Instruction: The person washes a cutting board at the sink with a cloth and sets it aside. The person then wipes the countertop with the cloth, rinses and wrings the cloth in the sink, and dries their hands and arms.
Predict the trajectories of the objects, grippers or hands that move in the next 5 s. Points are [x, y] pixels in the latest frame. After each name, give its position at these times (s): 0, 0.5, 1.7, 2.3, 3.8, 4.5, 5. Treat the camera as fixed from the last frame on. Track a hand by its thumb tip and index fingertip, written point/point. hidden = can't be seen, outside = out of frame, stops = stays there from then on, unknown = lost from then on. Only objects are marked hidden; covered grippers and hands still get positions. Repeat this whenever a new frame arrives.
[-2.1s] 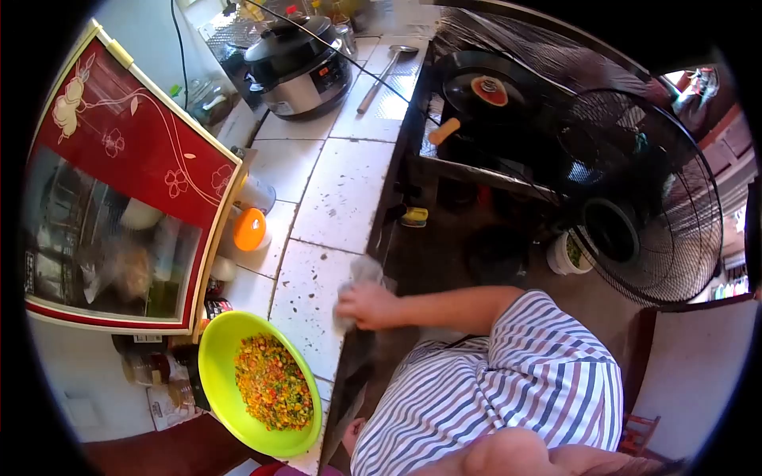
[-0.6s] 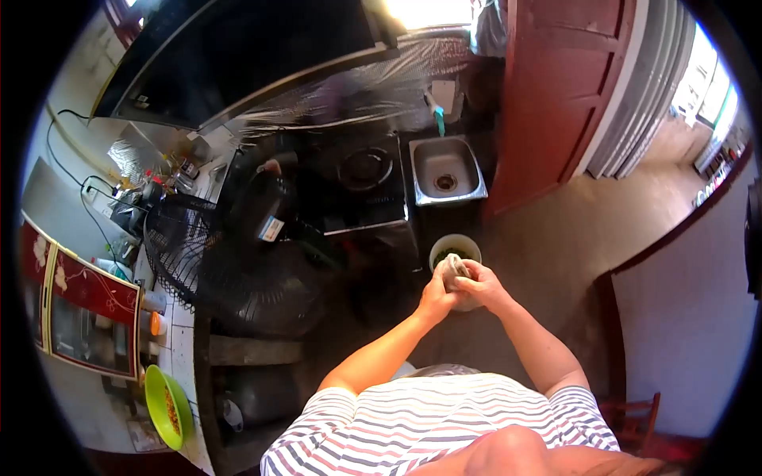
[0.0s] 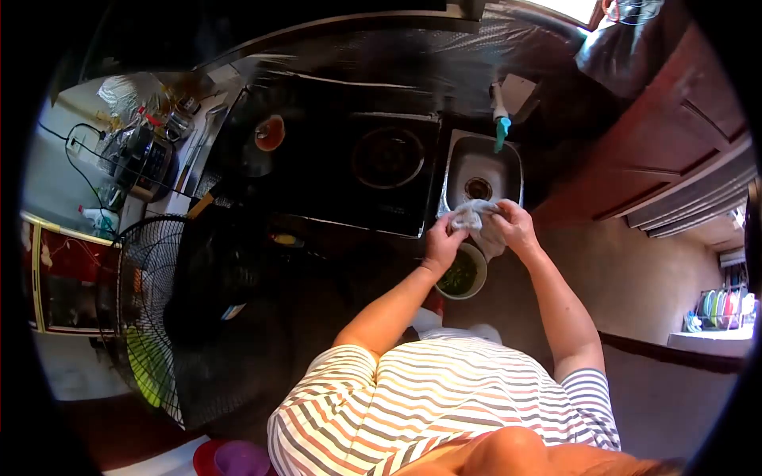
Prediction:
grey-white cloth: [479, 223] [411, 206] [485, 215] [308, 263] [400, 265] [476, 167] [482, 174]
left hand: [462, 230]/[461, 220] [410, 214]/[403, 207] [381, 257]/[363, 249] [318, 274]/[305, 261] [411, 279]/[401, 275] [491, 165]/[487, 169] [484, 163]/[483, 162]
right hand: [492, 219]/[491, 209] [421, 201]/[415, 198] [492, 219]/[488, 214] [454, 247]/[446, 246] [503, 131]/[507, 118] [505, 135]/[497, 118] [503, 161]/[502, 163]

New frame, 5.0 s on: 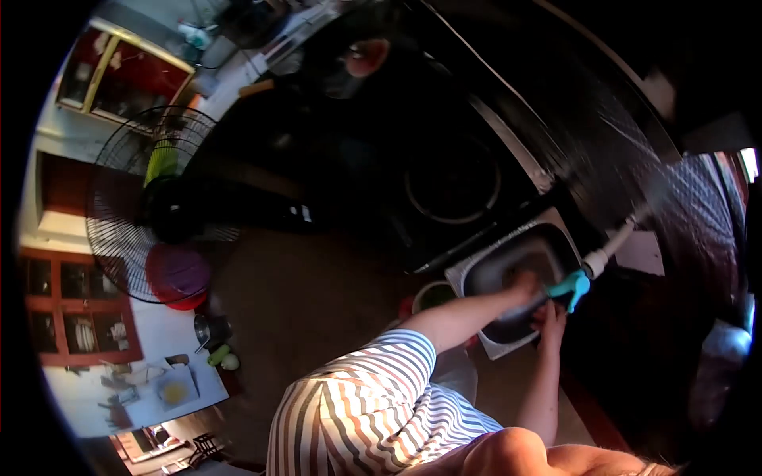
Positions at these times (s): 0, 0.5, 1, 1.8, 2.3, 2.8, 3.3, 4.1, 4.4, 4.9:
grey-white cloth: [527, 281] [529, 276] [531, 282] [519, 292] [512, 294] [530, 280] [521, 283] [501, 284] [523, 294] [519, 283]
left hand: [540, 275]/[541, 271] [526, 278]/[527, 281] [528, 278]/[529, 274] [523, 288]/[531, 285] [527, 262]/[532, 271] [540, 247]/[539, 261] [533, 279]/[529, 271] [505, 267]/[521, 258] [534, 280]/[534, 278] [524, 257]/[526, 268]
right hand: [550, 299]/[550, 297] [534, 277]/[535, 271] [539, 283]/[541, 282] [525, 286]/[523, 277] [532, 276]/[523, 275] [535, 275]/[535, 273] [522, 274]/[528, 272] [514, 276]/[520, 273] [550, 280]/[546, 281] [533, 280]/[536, 278]

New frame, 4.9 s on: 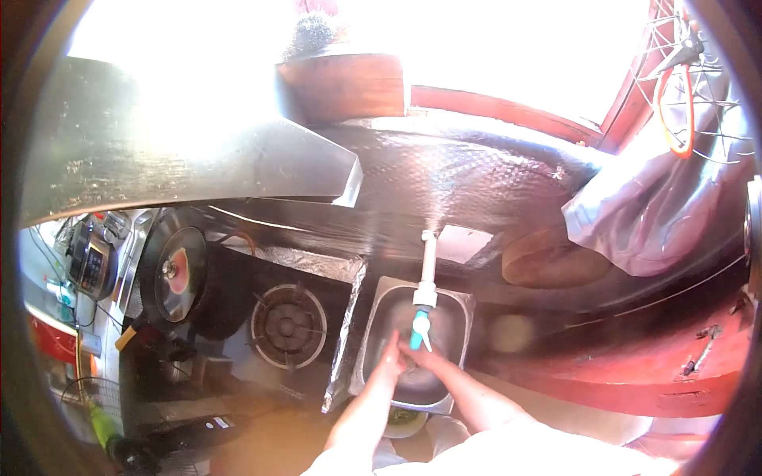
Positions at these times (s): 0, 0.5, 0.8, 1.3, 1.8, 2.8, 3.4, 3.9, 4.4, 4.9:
grey-white cloth: [404, 352] [405, 355] [407, 353] [409, 350] [419, 346] [411, 347] [405, 345] [409, 356] [409, 361] [408, 366]
left hand: [393, 330]/[406, 334] [407, 334]/[413, 335] [413, 332]/[420, 331] [401, 326]/[409, 330] [409, 332]/[418, 332] [411, 364]/[399, 349] [403, 339]/[397, 323] [412, 361]/[411, 350] [439, 349]/[413, 324] [409, 356]/[394, 319]
right hand: [403, 345]/[407, 340] [402, 348]/[406, 351] [407, 354]/[412, 355] [408, 354]/[412, 339] [422, 332]/[428, 325] [430, 324]/[433, 321] [420, 332]/[417, 336] [417, 331]/[405, 333] [396, 336]/[387, 338] [410, 357]/[397, 355]

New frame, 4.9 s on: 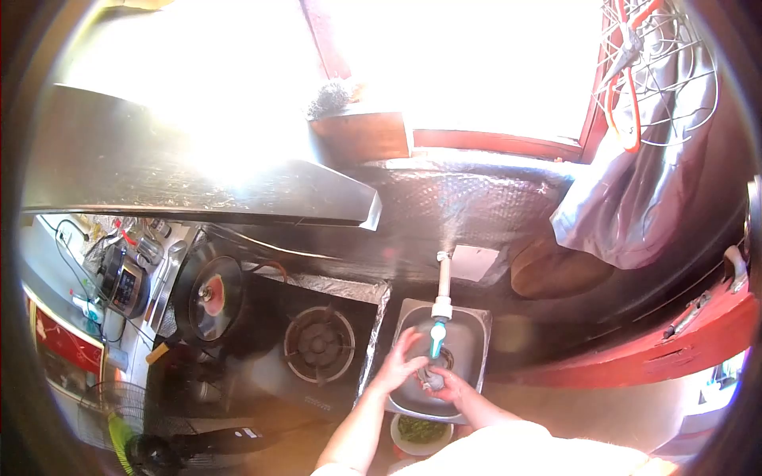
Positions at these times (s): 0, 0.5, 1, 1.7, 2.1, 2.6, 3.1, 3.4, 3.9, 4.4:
grey-white cloth: [430, 377] [424, 377] [428, 370] [421, 380] [427, 371] [427, 369] [404, 428] outside hidden hidden
left hand: [428, 361]/[415, 330] [415, 354]/[414, 345] [424, 368]/[419, 357] [414, 384]/[421, 376] [430, 384]/[425, 371] [430, 375]/[404, 365] [397, 431]/[395, 426] outside unknown
right hand: [431, 368]/[419, 368] [427, 369]/[413, 375] [422, 378]/[429, 376] [421, 394]/[420, 387] [432, 377]/[429, 367] [445, 368]/[453, 348] [408, 416]/[414, 413] outside outside unknown

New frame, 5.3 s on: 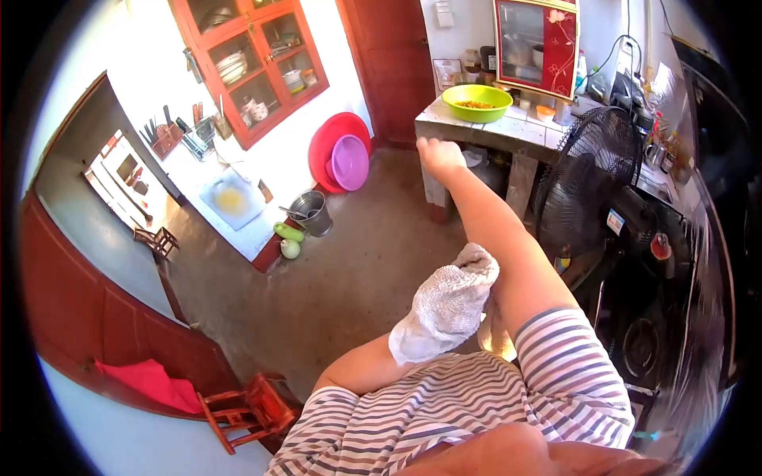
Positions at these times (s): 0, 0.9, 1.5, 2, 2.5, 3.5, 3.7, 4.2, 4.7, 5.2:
grey-white cloth: [445, 303] [428, 185] [390, 285] [411, 217] [411, 261] [398, 249] [369, 214] [347, 171] [299, 176] [223, 171]
left hand: [479, 289]/[482, 274] [418, 190]/[417, 161] [351, 168]/[342, 164] [408, 239]/[404, 238] [432, 260]/[433, 255] [389, 219]/[399, 214] [363, 195]/[368, 197] [336, 159]/[336, 161] [277, 192]/[276, 194] [205, 176]/[200, 175]
right hand: [426, 152]/[430, 149] [414, 179]/[392, 180] [357, 288]/[359, 283] [380, 223]/[392, 217] [389, 262]/[385, 258] [389, 255]/[388, 256] [361, 225]/[358, 225] [361, 174]/[359, 174] [307, 157]/[305, 160] [242, 170]/[241, 166]

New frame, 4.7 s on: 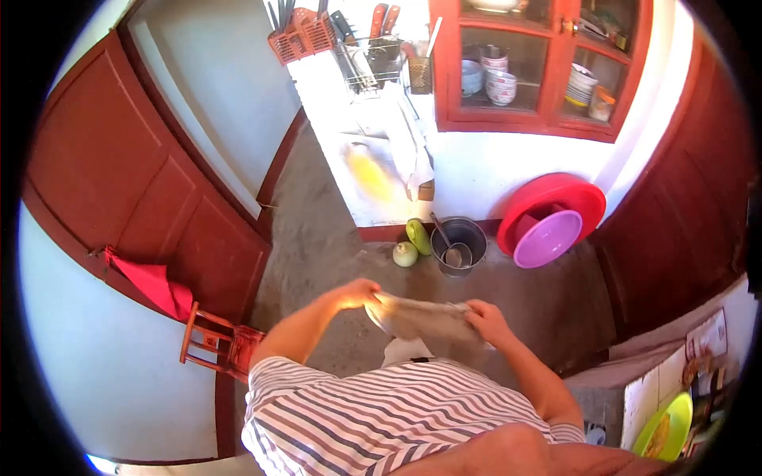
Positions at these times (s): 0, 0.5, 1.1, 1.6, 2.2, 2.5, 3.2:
grey-white cloth: [426, 324] [368, 147] hidden hidden hidden hidden hidden
lime green bowl of diced vegetables: [663, 431] [663, 431] [663, 431] [663, 431] [657, 447] [652, 457] [638, 445]
left hand: [379, 305]/[379, 301] [343, 126]/[339, 117] [413, 182]/[413, 171] [517, 289]/[518, 285] [665, 370]/[665, 370] [680, 395]/[674, 396] [673, 410]/[674, 404]
right hand: [466, 316]/[462, 310] [389, 180]/[395, 168] [479, 412]/[472, 414] outside outside outside outside

